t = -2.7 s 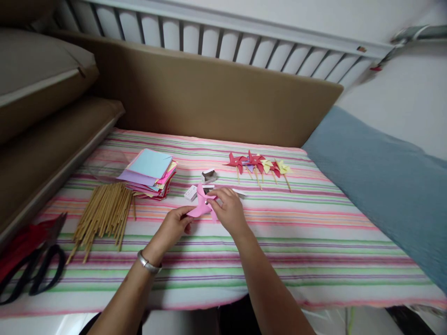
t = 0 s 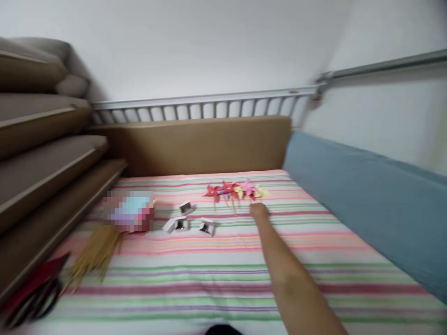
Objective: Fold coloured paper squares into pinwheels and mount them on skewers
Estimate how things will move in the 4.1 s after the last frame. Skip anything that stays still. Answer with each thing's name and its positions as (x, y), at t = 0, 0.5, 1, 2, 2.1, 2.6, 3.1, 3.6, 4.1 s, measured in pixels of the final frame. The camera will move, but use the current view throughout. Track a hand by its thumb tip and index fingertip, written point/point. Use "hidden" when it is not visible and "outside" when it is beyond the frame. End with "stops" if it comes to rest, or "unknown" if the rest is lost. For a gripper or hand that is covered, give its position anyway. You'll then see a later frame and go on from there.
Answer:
right hand: (254, 198)/(258, 195) (217, 225)/(218, 223) (145, 246)/(145, 244) (148, 249)/(145, 249) (148, 250)/(144, 250) (147, 250)/(143, 250) (146, 251)/(142, 252) stops

